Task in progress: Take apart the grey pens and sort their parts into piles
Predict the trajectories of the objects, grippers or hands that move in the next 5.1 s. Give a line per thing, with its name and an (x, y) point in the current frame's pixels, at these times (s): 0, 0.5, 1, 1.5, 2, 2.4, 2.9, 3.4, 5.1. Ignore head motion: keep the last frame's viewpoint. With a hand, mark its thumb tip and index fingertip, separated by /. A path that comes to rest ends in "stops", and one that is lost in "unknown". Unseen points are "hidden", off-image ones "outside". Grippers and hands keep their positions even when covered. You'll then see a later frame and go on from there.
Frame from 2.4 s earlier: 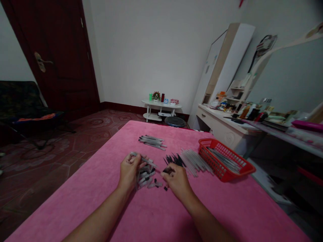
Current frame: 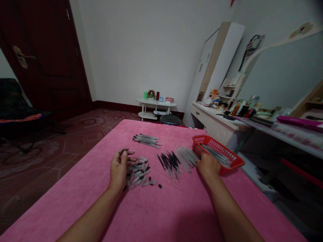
grey pen: hidden hidden (149, 144) (150, 149) (142, 161) (140, 157) (142, 158) (136, 152) (150, 164)
left hand: (127, 151)/(129, 150) (130, 152)/(131, 150) (134, 153)/(136, 151) (137, 153)/(139, 151) (143, 160)/(144, 157) (146, 159)/(144, 159) (146, 160)/(146, 158) (143, 155)/(142, 157) (145, 166)/(148, 163)
right hand: (197, 159)/(202, 159) (169, 165)/(169, 163) (161, 148)/(157, 147) (154, 151)/(153, 153) (146, 169)/(147, 177) (146, 171)/(148, 180) (144, 168)/(144, 180) (146, 184)/(146, 185) (161, 162)/(161, 163)

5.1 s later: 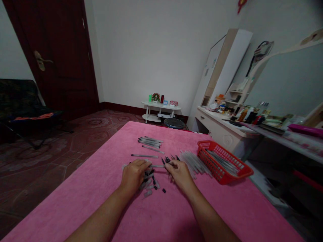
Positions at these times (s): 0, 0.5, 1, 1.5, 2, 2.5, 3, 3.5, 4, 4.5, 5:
grey pen: (154, 167) (154, 166) (154, 168) (154, 167) (154, 166) (165, 152) (137, 156) (136, 155) (150, 167) (195, 159) hidden
black pen refill: hidden hidden hidden hidden hidden hidden (154, 171) (170, 169) hidden hidden hidden
right hand: (166, 166)/(166, 167) (166, 167)/(167, 167) (165, 166)/(166, 168) (167, 168)/(167, 168) (172, 162)/(171, 162) (172, 160)/(173, 163) (159, 177)/(159, 181) (174, 171)/(173, 172) (158, 172)/(156, 172) (195, 162)/(196, 165) (185, 163)/(184, 163)

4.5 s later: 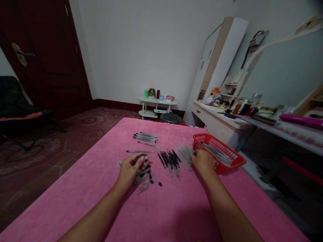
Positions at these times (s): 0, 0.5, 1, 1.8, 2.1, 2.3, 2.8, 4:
grey pen: (140, 151) (140, 151) (142, 152) (140, 145) (140, 155) (140, 159) (127, 146) (147, 160)
clear and black pen cap: hidden hidden hidden hidden hidden (146, 178) (148, 171) hidden
left hand: (145, 157)/(147, 155) (141, 154)/(144, 153) (133, 150)/(136, 149) (136, 151)/(139, 146) (142, 155)/(147, 154) (142, 157)/(143, 157) (133, 147)/(135, 149) (142, 162)/(148, 158)
right hand: (190, 155)/(192, 158) (181, 156)/(180, 156) (154, 161)/(148, 157) (146, 155)/(146, 153) (145, 165)/(146, 169) (144, 167)/(144, 174) (149, 175)/(149, 176) (158, 160)/(159, 166)

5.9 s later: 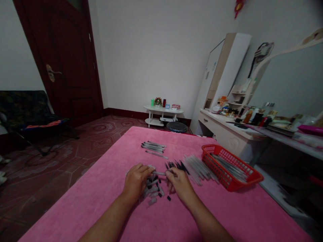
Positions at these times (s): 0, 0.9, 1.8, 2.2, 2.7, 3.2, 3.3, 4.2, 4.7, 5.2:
grey pen: (157, 173) (163, 157) (133, 162) (142, 164) (165, 165) (194, 168) (195, 168) hidden hidden hidden
grey pen: (156, 154) (156, 154) (156, 154) (156, 154) (156, 154) (156, 154) (156, 154) (156, 154) (155, 154) (149, 160)
left hand: (150, 174)/(156, 170) (149, 168)/(145, 153) (135, 159)/(136, 169) (146, 163)/(147, 170) (148, 164)/(149, 161) (146, 163)/(148, 164) (145, 163)/(148, 164) (145, 162)/(149, 164) (147, 162)/(149, 166) (151, 163)/(155, 159)
right hand: (165, 173)/(165, 176) (171, 168)/(172, 171) (177, 171)/(178, 179) (178, 171)/(178, 171) (172, 172)/(171, 176) (196, 169)/(200, 171) (196, 170)/(200, 172) (168, 169)/(164, 166) (166, 157)/(165, 156) (156, 169)/(157, 170)

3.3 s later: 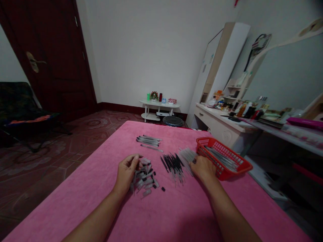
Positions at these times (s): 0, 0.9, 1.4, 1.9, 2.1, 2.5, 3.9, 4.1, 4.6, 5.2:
grey pen: (151, 148) (151, 148) (150, 148) (142, 153) (141, 158) (142, 156) (151, 164) stops
left hand: (139, 156)/(142, 157) (139, 156)/(143, 157) (141, 156)/(144, 159) (145, 156)/(150, 152) (146, 161)/(149, 159) (145, 158)/(145, 161) (142, 164)/(147, 162) stops
right hand: (190, 162)/(194, 163) (162, 161)/(159, 158) (161, 151)/(160, 149) (150, 162)/(151, 162) (149, 169)/(148, 173) (149, 175)/(151, 181) (163, 163)/(163, 168) (162, 166)/(162, 165) (162, 166)/(162, 167) (162, 166)/(163, 170)

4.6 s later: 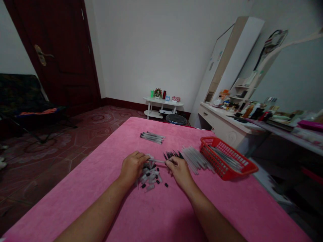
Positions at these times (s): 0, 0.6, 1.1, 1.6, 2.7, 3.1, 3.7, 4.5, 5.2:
grey pen: (155, 161) (155, 161) (155, 162) (156, 161) (139, 152) (126, 147) (140, 151) (183, 154) hidden
black pen refill: hidden hidden hidden hidden (154, 168) (171, 158) (174, 166) hidden hidden
left hand: (146, 160)/(151, 158) (146, 160)/(151, 159) (147, 161)/(151, 160) (146, 161)/(151, 159) (140, 149)/(141, 151) (128, 145)/(129, 148) (141, 150)/(143, 153) (144, 151)/(147, 150) (144, 151)/(146, 152)
right hand: (166, 162)/(166, 164) (166, 162)/(166, 166) (166, 163)/(166, 162) (171, 161)/(172, 160) (158, 172)/(160, 176) (179, 164)/(182, 168) (178, 171)/(182, 176) (185, 158)/(187, 161) (206, 160)/(210, 160)

